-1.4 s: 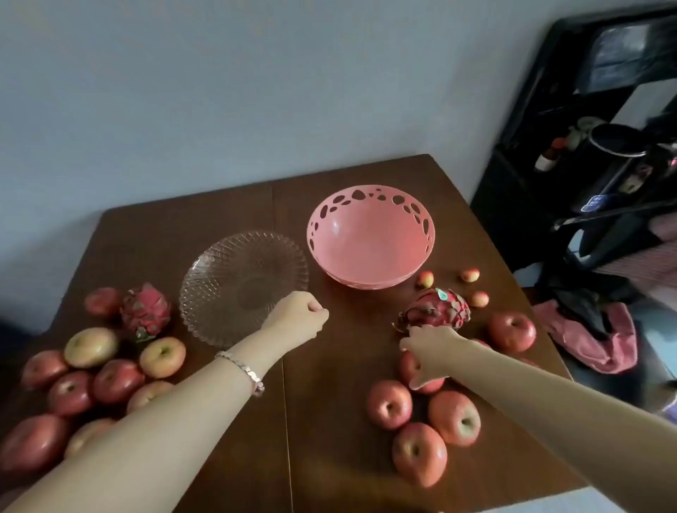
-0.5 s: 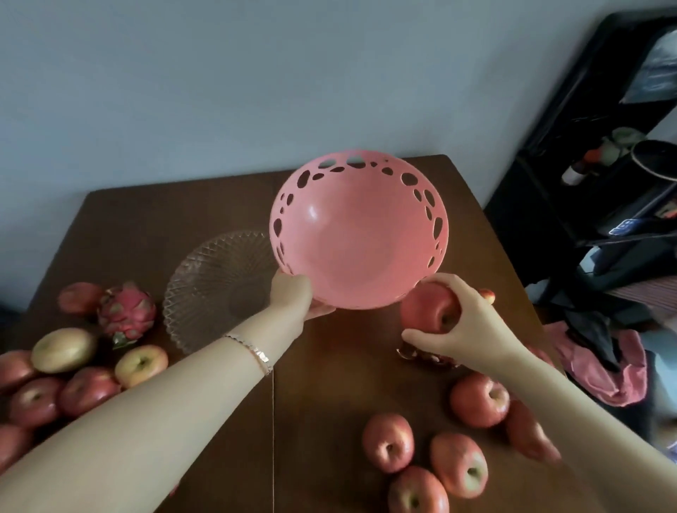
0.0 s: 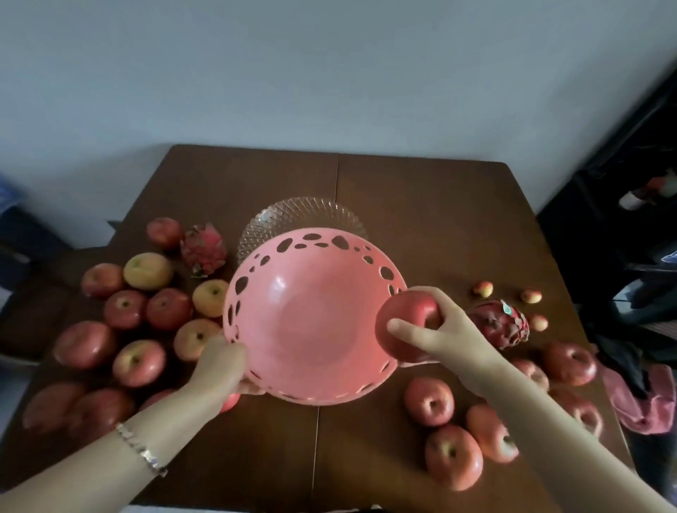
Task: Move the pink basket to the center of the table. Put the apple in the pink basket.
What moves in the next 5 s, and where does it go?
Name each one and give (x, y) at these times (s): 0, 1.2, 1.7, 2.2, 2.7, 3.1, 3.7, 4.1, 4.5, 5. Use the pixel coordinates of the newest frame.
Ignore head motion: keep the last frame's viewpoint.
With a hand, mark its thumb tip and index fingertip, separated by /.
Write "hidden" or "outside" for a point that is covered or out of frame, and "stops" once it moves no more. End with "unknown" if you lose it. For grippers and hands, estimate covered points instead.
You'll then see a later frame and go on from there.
pink plastic basket: (315, 315) (326, 389) stops
red apple: (407, 324) (303, 355) stops
red apple: (428, 401) (428, 401) (426, 396) (345, 360) (342, 359) (357, 365) (352, 358) stops
red apple: (454, 457) (454, 457) (454, 457) (454, 457) (454, 457) (454, 457) (443, 454) (400, 391) (345, 407) (350, 412)
left hand: (242, 356)/(252, 339) (313, 378)/(313, 331) (311, 370)/(323, 331) (311, 367)/(322, 330) (321, 372)/(333, 327) (354, 380)/(352, 331) (363, 370)/(344, 332) (355, 371)/(350, 334) (344, 364)/(344, 329) (354, 380)/(358, 341)
right hand: (378, 330)/(396, 294) (382, 344)/(374, 316) (410, 426)/(415, 371) (344, 399)/(344, 338) (342, 381)/(345, 332) (368, 368)/(360, 324) (441, 487)/(427, 423) (387, 427)/(391, 356) (334, 435)/(347, 371) (470, 410)/(447, 367)

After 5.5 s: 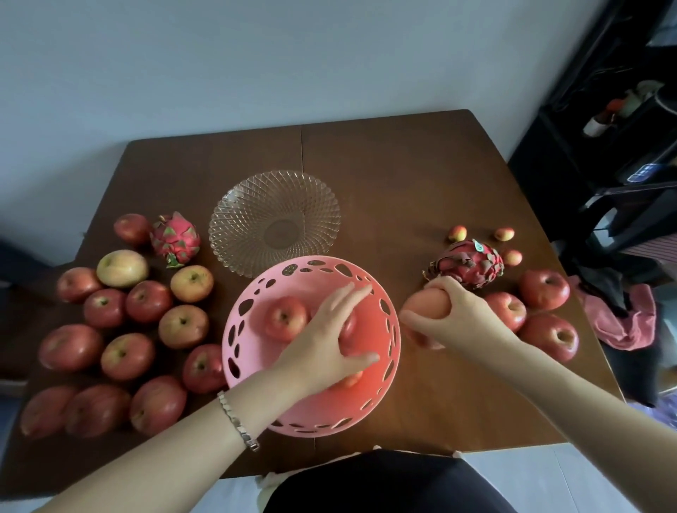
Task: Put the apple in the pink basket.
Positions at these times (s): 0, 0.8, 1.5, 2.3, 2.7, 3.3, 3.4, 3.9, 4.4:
red-yellow apple: (427, 315) (287, 366) stops
red apple: (504, 311) (504, 311) (504, 311) (501, 313) (384, 298) (326, 285) (324, 285) (322, 284) (316, 281)
red apple: (550, 337) (550, 337) (550, 337) (548, 336) (470, 297) (387, 301) (385, 302) (356, 298) (364, 296)
left hand: (380, 355)/(376, 284) (309, 379)/(289, 345) (334, 327)/(324, 304) (505, 338)/(516, 299) (404, 323)/(393, 258) (306, 296)/(347, 275) (304, 297)/(347, 275) (333, 304)/(324, 262) (380, 316)/(366, 270)
right hand: (396, 314)/(417, 291) (337, 350)/(350, 323) (382, 314)/(377, 297) (521, 356)/(535, 317) (447, 325)/(463, 271) (374, 332)/(380, 280) (373, 332)/(379, 280) (353, 318)/(346, 263) (359, 329)/(364, 263)

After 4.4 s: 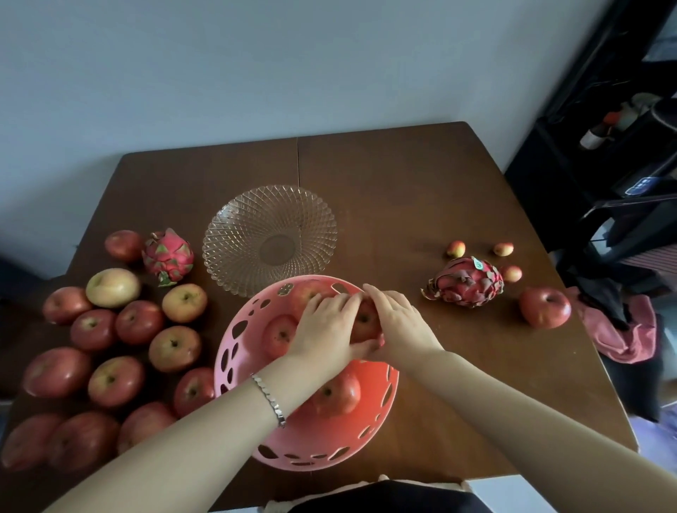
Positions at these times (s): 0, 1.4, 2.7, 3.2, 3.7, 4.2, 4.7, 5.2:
red apple: (363, 319) (365, 321) (354, 315) (350, 319) (349, 322) (356, 325) stops
red apple: (545, 307) (368, 373) (367, 382) (366, 384) (365, 387) (358, 386) (356, 388) (354, 391)
red apple: (195, 391) (195, 391) hidden (202, 397) (263, 374) (338, 427) (331, 430) (331, 427)
left hand: (379, 340)/(364, 291) (372, 331)/(366, 288) (229, 366)/(220, 333) (215, 409)/(218, 369) (282, 399)/(282, 341) (359, 456)/(334, 378) (312, 393)/(326, 365) (333, 409)/(338, 370)
right hand: (358, 353)/(363, 283) (359, 419)/(364, 354) (344, 350)/(341, 336) (345, 343)/(339, 332) (344, 344)/(336, 332) (317, 384)/(324, 361) (323, 425)/(311, 383) (326, 420)/(310, 383)

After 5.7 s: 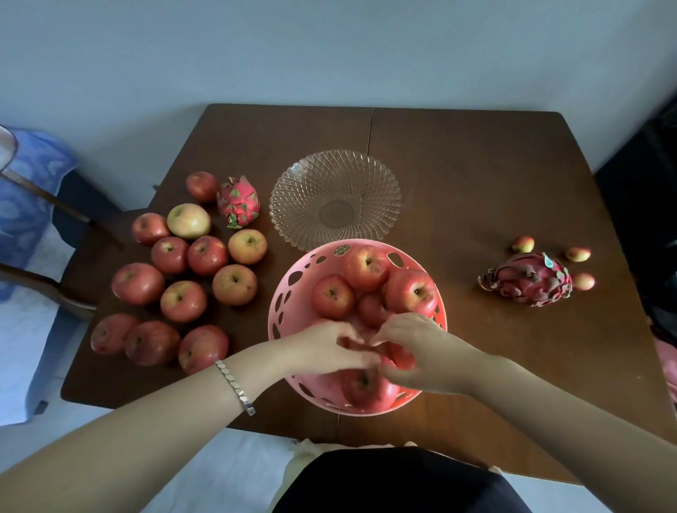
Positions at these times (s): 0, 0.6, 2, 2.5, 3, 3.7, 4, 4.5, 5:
red apple: (399, 352) (386, 350) hidden hidden hidden hidden (396, 331) stops
red apple: (203, 349) (203, 349) hidden hidden (326, 373) (320, 375) stops
orange-yellow apple: (235, 285) (235, 285) (235, 285) (235, 285) (235, 285) (235, 285) (236, 286) (285, 297) (304, 327)
left hand: (379, 359)/(369, 339) (380, 383)/(372, 344) unknown
right hand: (375, 365)/(363, 338) (360, 349)/(360, 333) (349, 368)/(350, 339) (349, 369)/(351, 341) (348, 368)/(354, 345) (296, 372)/(299, 339) (294, 373)/(298, 344) (295, 371)/(308, 322) (289, 352)/(315, 316)

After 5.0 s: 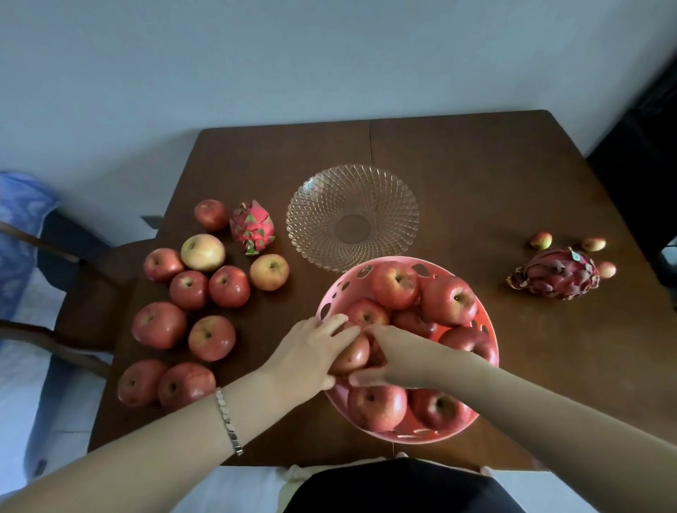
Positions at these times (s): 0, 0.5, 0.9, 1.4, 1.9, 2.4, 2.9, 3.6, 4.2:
red apple: (395, 285) (395, 285) (395, 285) (395, 285) (392, 282) (391, 279) (396, 273) (396, 281) (417, 274)
yellow apple with red blush: (269, 272) (272, 270) (273, 255) (362, 300) (364, 297) (364, 298) (366, 297) (361, 297) hidden
left hand: (335, 374)/(359, 320) (280, 280)/(274, 247) (288, 272)/(269, 234) (364, 322)/(372, 273) (378, 309)/(372, 273) (379, 308)/(370, 269) (378, 321)/(367, 280) (387, 309)/(369, 270) (400, 306)/(391, 273)
right hand: (345, 380)/(359, 337) (340, 343)/(358, 328) (341, 345)/(357, 329) (350, 344)/(365, 345) (386, 311)/(394, 263) (379, 304)/(396, 255) (382, 295)/(397, 243) (385, 309)/(395, 253) (549, 285)/(528, 248)

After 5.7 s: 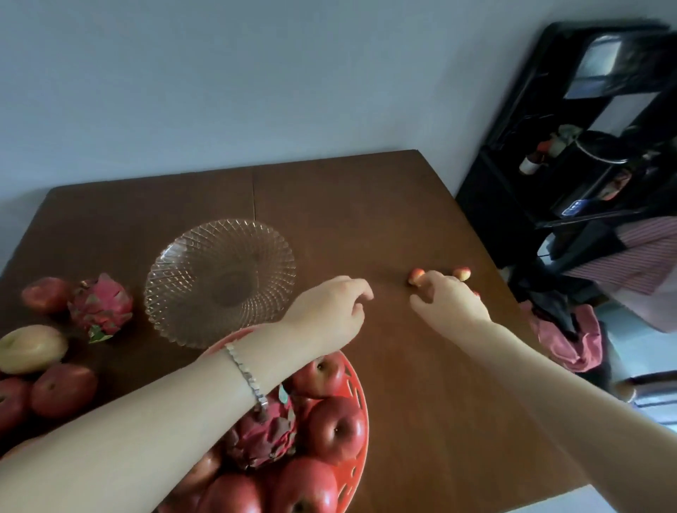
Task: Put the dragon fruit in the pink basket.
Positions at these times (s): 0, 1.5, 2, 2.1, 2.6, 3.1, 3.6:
small red-yellow fruit: (417, 277) (280, 364) stops
small red-yellow fruit: (461, 274) (365, 327) (315, 386) (308, 398) (300, 409) stops
small red-yellow fruit: (475, 295) (378, 352) hidden hidden hidden (301, 446) (301, 446)
left hand: (358, 298)/(373, 292) (306, 379)/(302, 340) (284, 374)/(289, 338) (276, 385)/(274, 353) (255, 413)/(266, 385) (251, 405)/(259, 374) (204, 391)/(209, 407)
right hand: (412, 294)/(416, 280) (355, 312)/(353, 325) (291, 398)/(299, 366) (291, 406)/(294, 369) (312, 417)/(312, 391) (299, 423)/(308, 402) (308, 375)/(334, 368)

